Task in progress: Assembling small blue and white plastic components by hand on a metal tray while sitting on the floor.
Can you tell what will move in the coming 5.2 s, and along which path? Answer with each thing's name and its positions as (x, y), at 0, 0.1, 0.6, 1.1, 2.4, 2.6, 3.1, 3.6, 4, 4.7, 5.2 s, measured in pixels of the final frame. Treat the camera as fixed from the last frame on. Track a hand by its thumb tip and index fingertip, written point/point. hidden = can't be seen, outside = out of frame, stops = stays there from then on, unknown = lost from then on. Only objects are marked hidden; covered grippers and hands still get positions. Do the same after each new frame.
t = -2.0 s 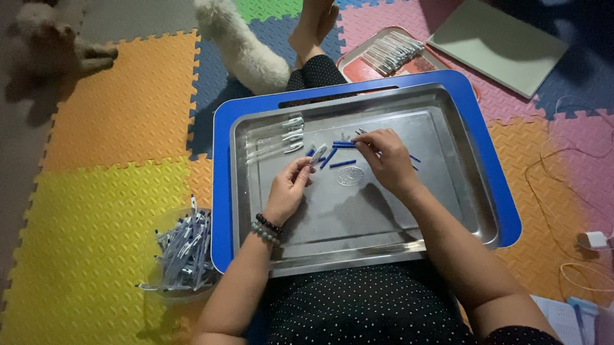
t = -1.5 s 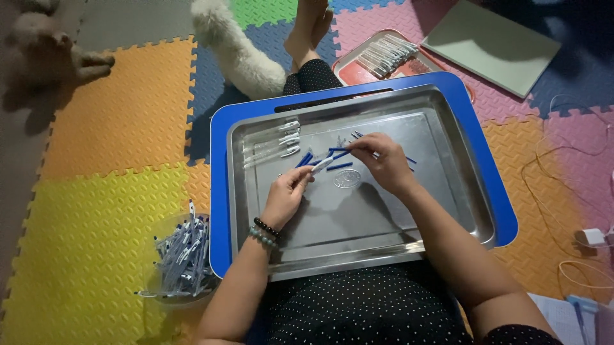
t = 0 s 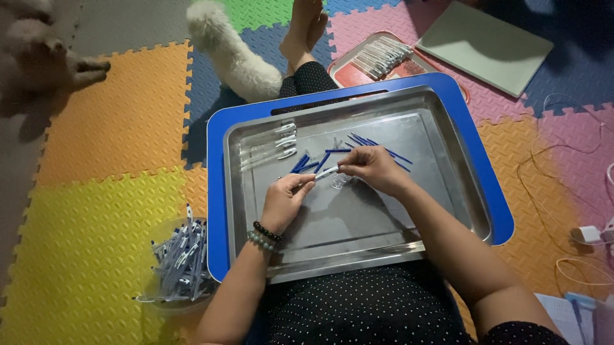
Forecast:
clear and white pen barrel: (278, 156) (278, 156) (278, 156) (278, 156) (278, 157) (305, 156) (318, 167) (318, 172) (308, 165) (312, 166) (314, 166)
left hand: (312, 183)/(316, 179) (312, 183)/(316, 179) (313, 184)/(317, 179) (306, 181)/(310, 175) (272, 164)/(271, 158) (297, 167)/(299, 163) (309, 178)/(312, 173) (309, 180)/(315, 174) (304, 174)/(310, 167) (306, 178)/(309, 173) (307, 178)/(310, 174)
right hand: (342, 171)/(340, 168) (342, 169)/(340, 167) (340, 170)/(339, 170) (341, 159)/(339, 157) (354, 147)/(355, 144) (348, 147)/(348, 143) (338, 157)/(338, 153) (347, 155)/(341, 153) (374, 161)/(376, 159) (373, 159)/(373, 156) (371, 161)/(371, 160)

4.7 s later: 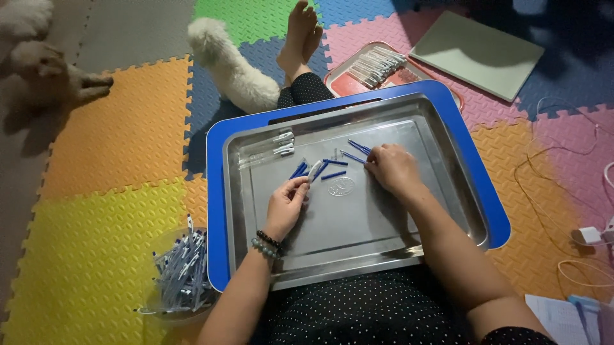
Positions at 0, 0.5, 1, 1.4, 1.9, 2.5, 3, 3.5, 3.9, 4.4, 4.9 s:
clear and white pen barrel: (312, 173) (313, 174) (311, 174) (314, 177) (308, 174) (312, 175) (319, 182) (318, 181) (320, 184) stops
short blue plastic tube: (334, 175) (334, 175) (334, 175) (334, 175) (334, 175) (338, 163) (339, 160) (333, 168) hidden hidden hidden
thin blue ink refill: (358, 159) (357, 162) (343, 160) (338, 160) hidden hidden hidden hidden hidden hidden hidden
left hand: (306, 186)/(309, 181) (307, 187)/(310, 182) (306, 185)/(310, 181) (307, 188)/(311, 183) (302, 185)/(308, 179) (307, 189)/(310, 184) (309, 194)/(314, 188) (309, 193)/(313, 187) (310, 193)/(314, 188) (311, 195)/(315, 190) (312, 195)/(319, 193)
right hand: (372, 165)/(372, 163) (370, 167)/(369, 166) (350, 160)/(345, 156) (352, 155)/(349, 153) (339, 151)/(334, 134) (338, 171)/(333, 149) (339, 161)/(344, 144) (341, 161)/(342, 156) (339, 175)/(337, 174) stops

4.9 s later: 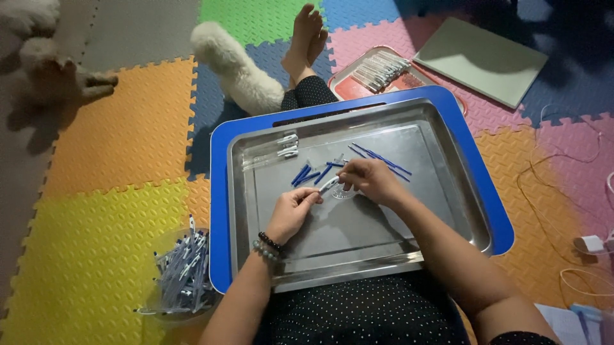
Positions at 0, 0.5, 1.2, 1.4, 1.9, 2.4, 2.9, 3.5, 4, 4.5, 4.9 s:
clear and white pen barrel: (325, 188) (218, 173) hidden hidden hidden hidden hidden hidden hidden hidden hidden
clear and white pen barrel: (280, 156) (280, 156) (280, 156) (285, 159) (319, 170) (324, 172) (329, 179) (329, 179) (314, 172) (320, 173) (324, 176)
thin blue ink refill: hidden hidden hidden hidden hidden hidden hidden hidden (365, 168) (354, 156) (345, 164)
left hand: (316, 196)/(323, 195) (215, 187)/(217, 178) (261, 171)/(264, 161) (277, 171)/(276, 161) (315, 184)/(314, 169) (320, 186)/(322, 176) (324, 190)/(326, 179) (323, 190)/(327, 179) (315, 182)/(317, 170) (318, 185)/(317, 174) (320, 188)/(322, 177)
right hand: (342, 176)/(339, 179) (353, 156)/(352, 153) (347, 166)/(349, 164) (352, 170)/(350, 163) (347, 175)/(344, 163) (344, 167)/(342, 162) (344, 164)/(343, 162) (345, 167)/(343, 164) (368, 162)/(369, 158) (355, 157)/(352, 151) (350, 161)/(348, 157)

